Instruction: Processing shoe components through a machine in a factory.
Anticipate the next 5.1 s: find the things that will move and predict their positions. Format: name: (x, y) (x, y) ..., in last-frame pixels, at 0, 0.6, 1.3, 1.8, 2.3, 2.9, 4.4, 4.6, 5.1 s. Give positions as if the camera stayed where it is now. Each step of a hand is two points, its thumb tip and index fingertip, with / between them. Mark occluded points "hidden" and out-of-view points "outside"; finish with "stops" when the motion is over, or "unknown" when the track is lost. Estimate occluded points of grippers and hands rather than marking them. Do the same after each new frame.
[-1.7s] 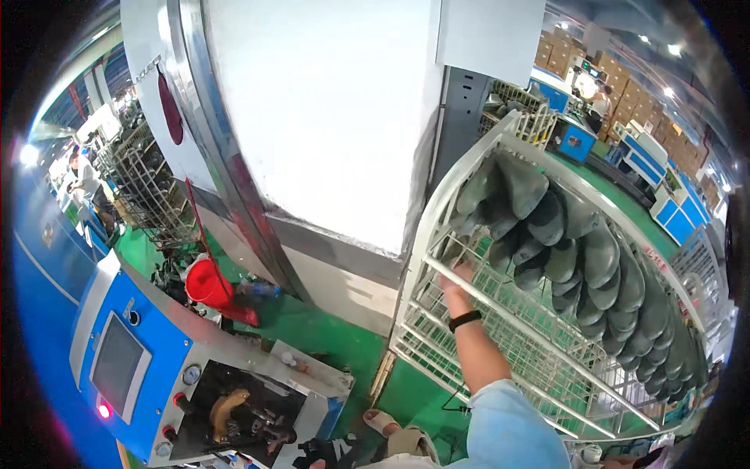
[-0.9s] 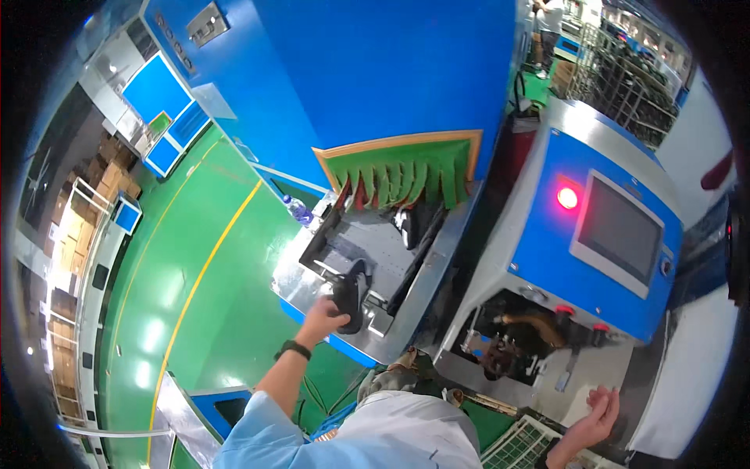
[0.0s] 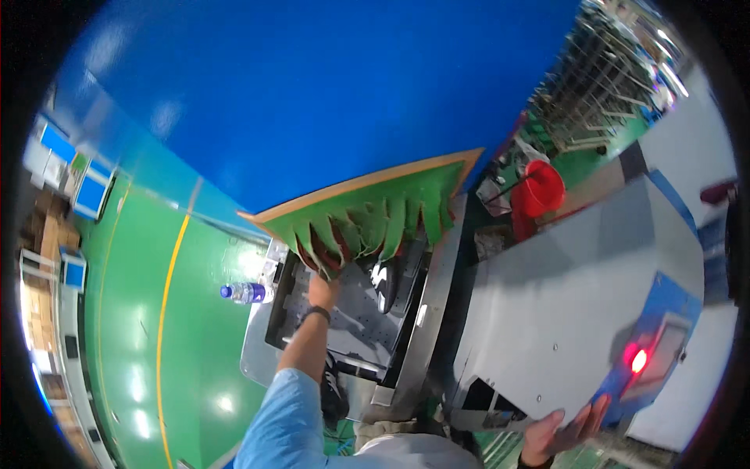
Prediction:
black sneaker with white stripes: (332, 393) (332, 393) (332, 393) (332, 393) (332, 393) (332, 393) (332, 393) (298, 381) outside
black sneaker with white stripes: (329, 265) (365, 403) outside (533, 426) (531, 413) outside (393, 423) (325, 375) outside
dark green shoe last: hidden hidden (493, 455) hidden hidden (518, 417) hidden hidden hidden
left hand: (339, 280)/(326, 274) (352, 428)/(371, 421) outside (485, 433)/(482, 442) (477, 419)/(475, 426) (492, 443)/(488, 454) (369, 446)/(362, 436) (334, 403)/(326, 401) outside
right hand: (563, 412)/(593, 401) (476, 468)/(515, 440) (526, 461)/(514, 456) (529, 421)/(559, 391) (526, 410)/(560, 390) outside/(518, 466) (560, 443)/(564, 435) (504, 440)/(508, 422) (472, 434)/(468, 419)

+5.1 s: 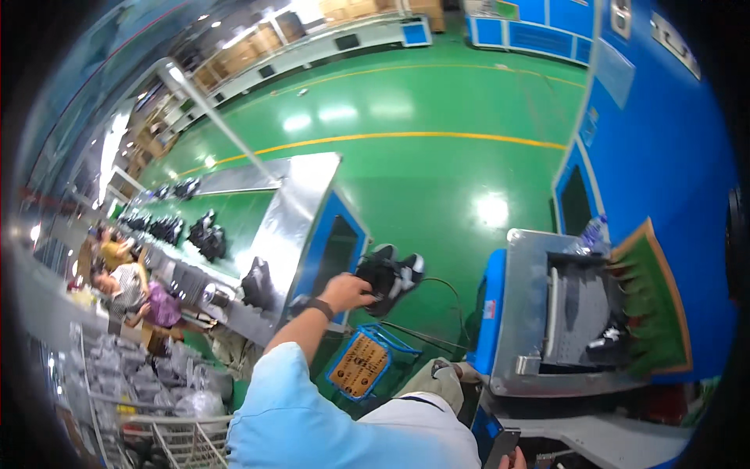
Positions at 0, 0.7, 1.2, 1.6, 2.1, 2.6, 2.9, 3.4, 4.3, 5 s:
black sneaker with white stripes: (609, 344) (609, 344) (609, 344) (603, 386) outside outside outside outside outside outside
left hand: (371, 299)/(367, 292) (499, 309)/(510, 294) (581, 362)/(582, 349) (547, 378)/(564, 369) (534, 446)/(521, 450) outside (499, 459)/(486, 454) (511, 444)/(504, 438) outside outside
right hand: (509, 456)/(518, 449) (521, 458)/(534, 451) (496, 463)/(508, 465) (558, 426)/(575, 433) outside outside outside outside outside outside

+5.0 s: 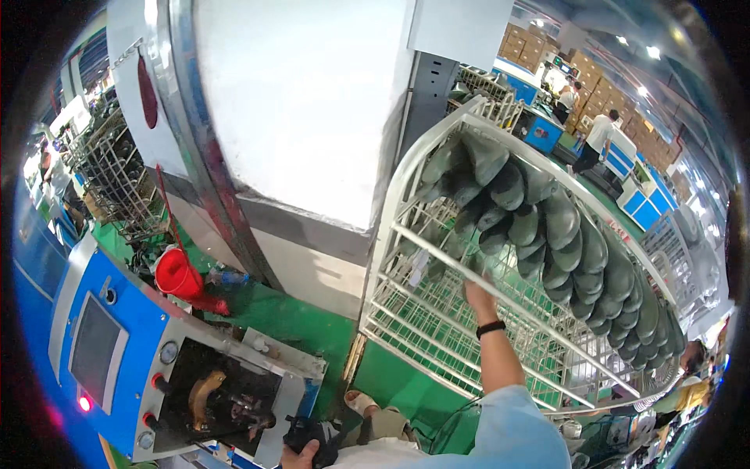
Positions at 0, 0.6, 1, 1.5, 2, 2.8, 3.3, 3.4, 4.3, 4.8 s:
black sneaker with white stripes: (314, 440) outside outside outside stops
black sneaker with white stripes: hidden hidden hidden hidden outside outside (251, 417) (246, 418) (238, 415) outside
dark green shoe last: hidden hidden hidden hidden hidden outside hidden hidden hidden (249, 426)
left hand: (311, 444)/(304, 435) outside outside outside outside outside (254, 465)/outside (251, 458)/(260, 463) (261, 449)/(273, 449) (285, 464)/(301, 460)
right hand: (464, 282)/(477, 271) (435, 270)/(440, 263) (187, 424)/(173, 415) (138, 455)/(125, 442) (144, 448)/(126, 438) outside (248, 422)/(219, 389) (245, 422)/(212, 394) (252, 428)/(231, 401) (269, 442)/(269, 423)

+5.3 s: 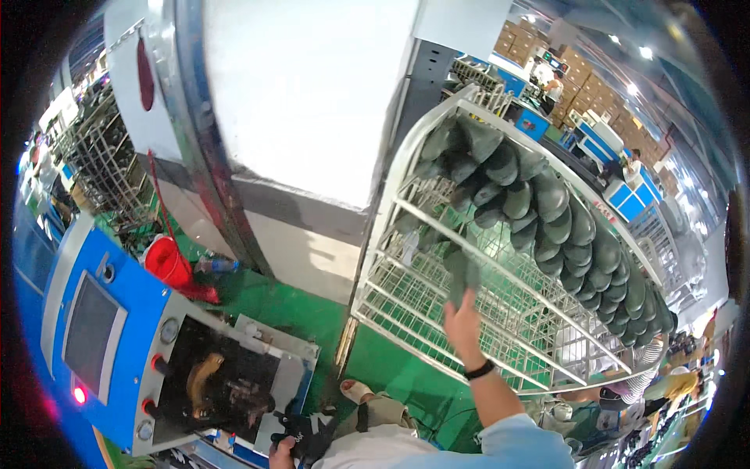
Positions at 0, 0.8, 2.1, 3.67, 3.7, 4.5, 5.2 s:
black sneaker with white stripes: (305, 436) outside hidden hidden hidden hidden hidden
black sneaker with white stripes: (173, 446) (173, 446) (173, 446) (271, 438) (276, 432) (228, 403) (245, 440)
left hand: (286, 437)/(298, 434) outside outside (269, 451)/(276, 455) (271, 450)/(278, 454) (268, 457)/(277, 458) (256, 430)/(282, 434)
right hand: (446, 306)/(465, 289) (349, 324)/(346, 315) (264, 447)/(255, 444) (263, 434)/(234, 412) (270, 422)/(250, 406) (239, 398)/(214, 364) (297, 430)/(267, 410)

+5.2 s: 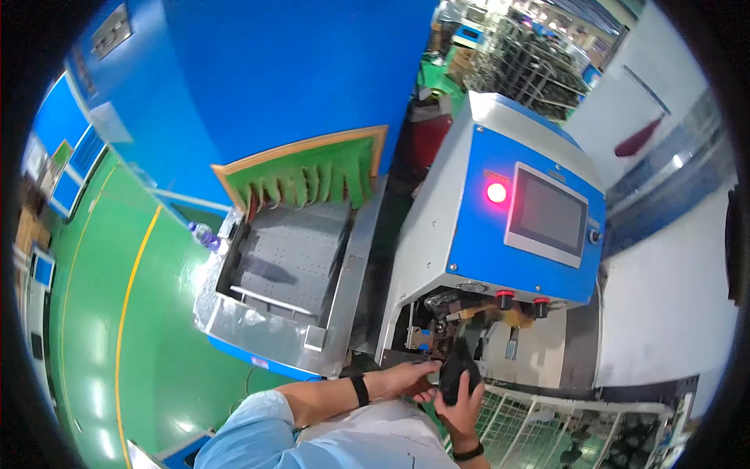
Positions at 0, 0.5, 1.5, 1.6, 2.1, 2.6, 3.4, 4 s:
black sneaker with white stripes: (458, 373) (404, 411) (448, 415) (435, 419) (270, 324) stops
black sneaker with white stripes: hidden hidden hidden hidden hidden hidden (297, 228) (422, 375)
dark green shoe last: hidden (451, 348) (558, 463) hidden hidden hidden hidden hidden
left hand: (435, 362)/(435, 384) (400, 388)/(401, 392) (432, 415)/(432, 400) (409, 415)/(411, 395) (283, 357)/(270, 355) (297, 183)/(285, 175) (299, 227)/(298, 225) (385, 413)/(391, 385)
right hand: (441, 395)/(466, 372) (452, 365)/(458, 356) outside (557, 445)/(564, 443) (496, 308)/(503, 286) (451, 287)/(483, 260) (463, 287)/(490, 261) (436, 370)/(422, 330)

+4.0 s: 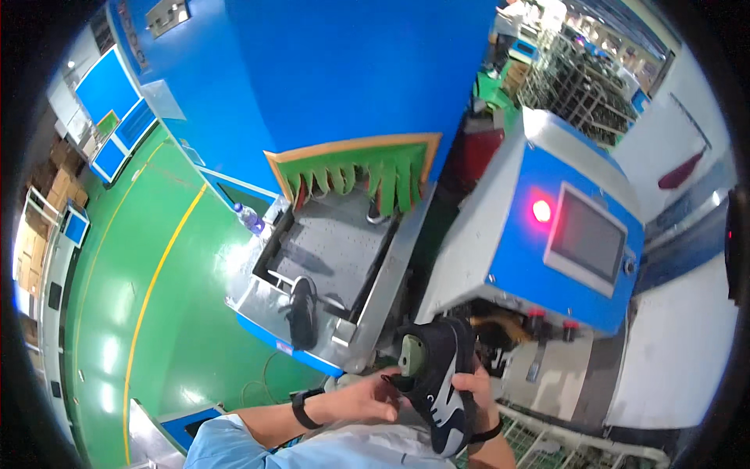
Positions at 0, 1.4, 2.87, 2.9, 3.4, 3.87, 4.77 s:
black sneaker with white stripes: (441, 381) (494, 360) (474, 379) (472, 378) (441, 409) (407, 408) (465, 423)
dark green shoe last: (411, 355) hidden hidden hidden (484, 367) (475, 365) outside
left hand: (397, 412)/(409, 386) (434, 362)/(436, 367) (513, 365)/(509, 351) (512, 361)/(508, 350) (449, 387)/(438, 377) (409, 383)/(411, 387) (428, 410)/(428, 402)
right hand: (455, 378)/(449, 338) (488, 354)/(517, 329) (458, 382)/(496, 382) (458, 381)/(496, 381) (429, 442)/(457, 424) (465, 375)/(475, 363) outside

